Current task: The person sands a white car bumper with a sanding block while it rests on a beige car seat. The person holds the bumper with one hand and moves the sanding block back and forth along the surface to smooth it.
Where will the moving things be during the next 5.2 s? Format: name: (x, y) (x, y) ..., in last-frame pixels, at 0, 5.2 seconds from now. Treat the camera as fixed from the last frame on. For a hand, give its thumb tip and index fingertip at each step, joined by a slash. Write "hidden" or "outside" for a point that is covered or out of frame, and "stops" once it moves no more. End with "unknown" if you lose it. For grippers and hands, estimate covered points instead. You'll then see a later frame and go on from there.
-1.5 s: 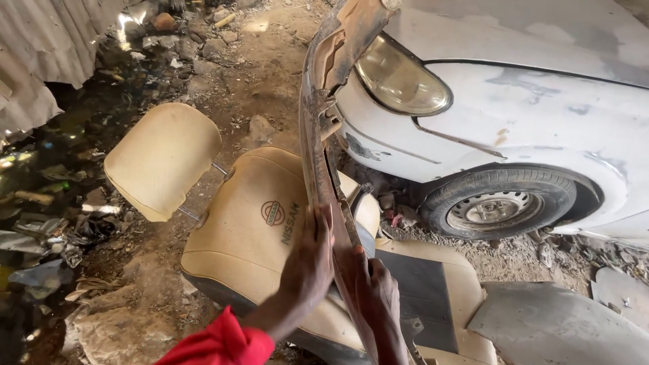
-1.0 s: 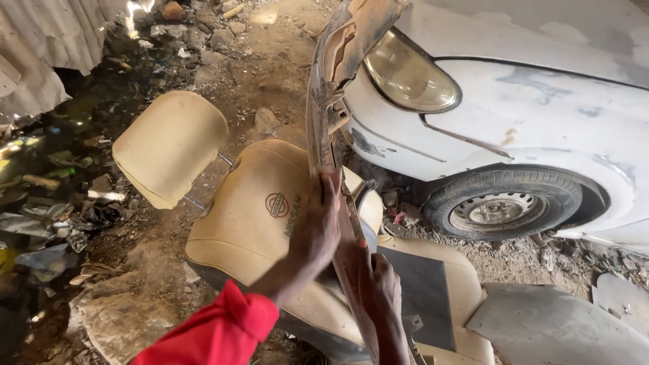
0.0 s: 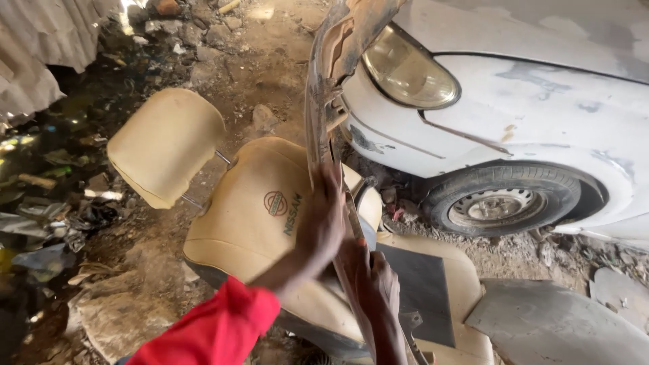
white car bumper: (321, 152) (295, 162)
reddish-brown sanding block: (331, 180) (204, 165)
left hand: (332, 191)/(324, 161) (207, 182)/(188, 145)
right hand: (362, 245)/(359, 274) (370, 328)/(381, 336)

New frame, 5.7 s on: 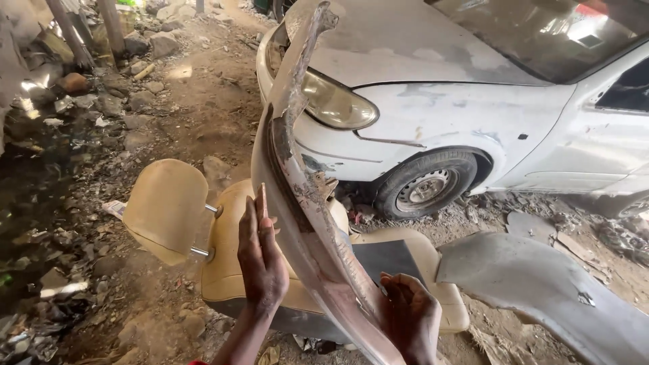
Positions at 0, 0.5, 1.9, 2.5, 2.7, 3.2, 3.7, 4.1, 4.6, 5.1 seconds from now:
white car bumper: (294, 193) (298, 196) (285, 183) (282, 177) (282, 182) stops
reddish-brown sanding block: (262, 206) (268, 207) (314, 206) (296, 181) (304, 196) (301, 194) (295, 191) (293, 182) (307, 214) (301, 192)
left hand: (262, 222)/(250, 194) (270, 221)/(263, 190) (331, 224)/(313, 196) (317, 208)/(300, 182) (312, 198)/(295, 172) (320, 223)/(304, 194) (302, 196)/(286, 169) (306, 198)/(289, 171) (322, 234)/(306, 204) (309, 198)/(290, 171)
right hand: (380, 289)/(380, 282) (379, 270)/(378, 270) (341, 246)/(343, 252) stops

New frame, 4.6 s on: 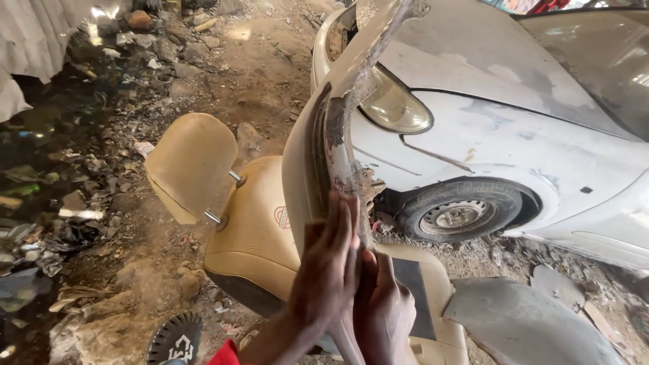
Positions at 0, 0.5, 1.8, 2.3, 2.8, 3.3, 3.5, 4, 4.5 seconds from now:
reddish-brown sanding block: (346, 215) (345, 188) (335, 197) (341, 213) (340, 179) (334, 179) (342, 203) (333, 176) (334, 195)
left hand: (356, 243)/(347, 203) (352, 197)/(339, 161) (347, 236)/(338, 196) (351, 223)/(342, 185) (345, 195)/(334, 161) (348, 215)/(336, 177) (351, 212)/(342, 175) (343, 199)/(329, 163) (351, 237)/(333, 195)

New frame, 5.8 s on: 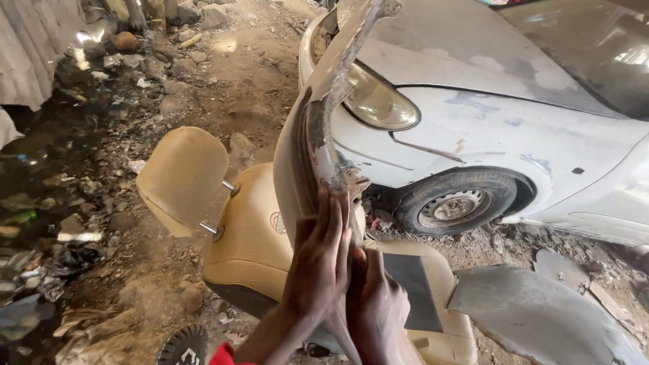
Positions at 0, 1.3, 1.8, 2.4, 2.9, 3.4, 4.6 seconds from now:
reddish-brown sanding block: (337, 208) (331, 177) (325, 176) (338, 201) (330, 174) (332, 197) (322, 186)
left hand: (347, 222)/(343, 185) (338, 192)/(327, 160) (341, 215)/(330, 176) (346, 213)/(335, 175) (340, 202)/(328, 168) (350, 239)/(335, 194) (339, 225)/(328, 183)

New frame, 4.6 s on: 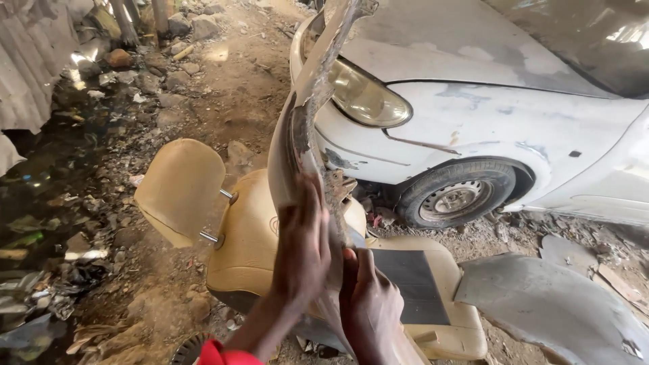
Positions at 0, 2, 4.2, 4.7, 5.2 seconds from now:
reddish-brown sanding block: (311, 193) (272, 197) (308, 212) (317, 204) (322, 214)
left hand: (331, 230)/(316, 189) (271, 215)/(263, 190) (320, 226)/(302, 197) (331, 225)/(315, 188) (341, 250)/(324, 212)

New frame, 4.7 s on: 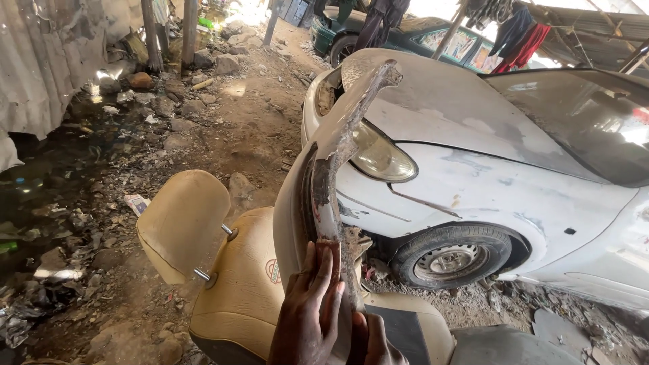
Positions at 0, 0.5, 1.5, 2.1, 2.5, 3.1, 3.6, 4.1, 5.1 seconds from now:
reddish-brown sanding block: (328, 261) (332, 272) (322, 239) (336, 275) (340, 273) (332, 255) (332, 278) (322, 249) (331, 285)
left hand: (340, 285)/(328, 244) (348, 315)/(335, 271) (337, 267)/(322, 227) (344, 290)/(336, 250) (347, 296)/(338, 253) (335, 305)/(337, 260) (347, 300)/(340, 259) (331, 265)/(317, 226) (344, 314)/(341, 272)

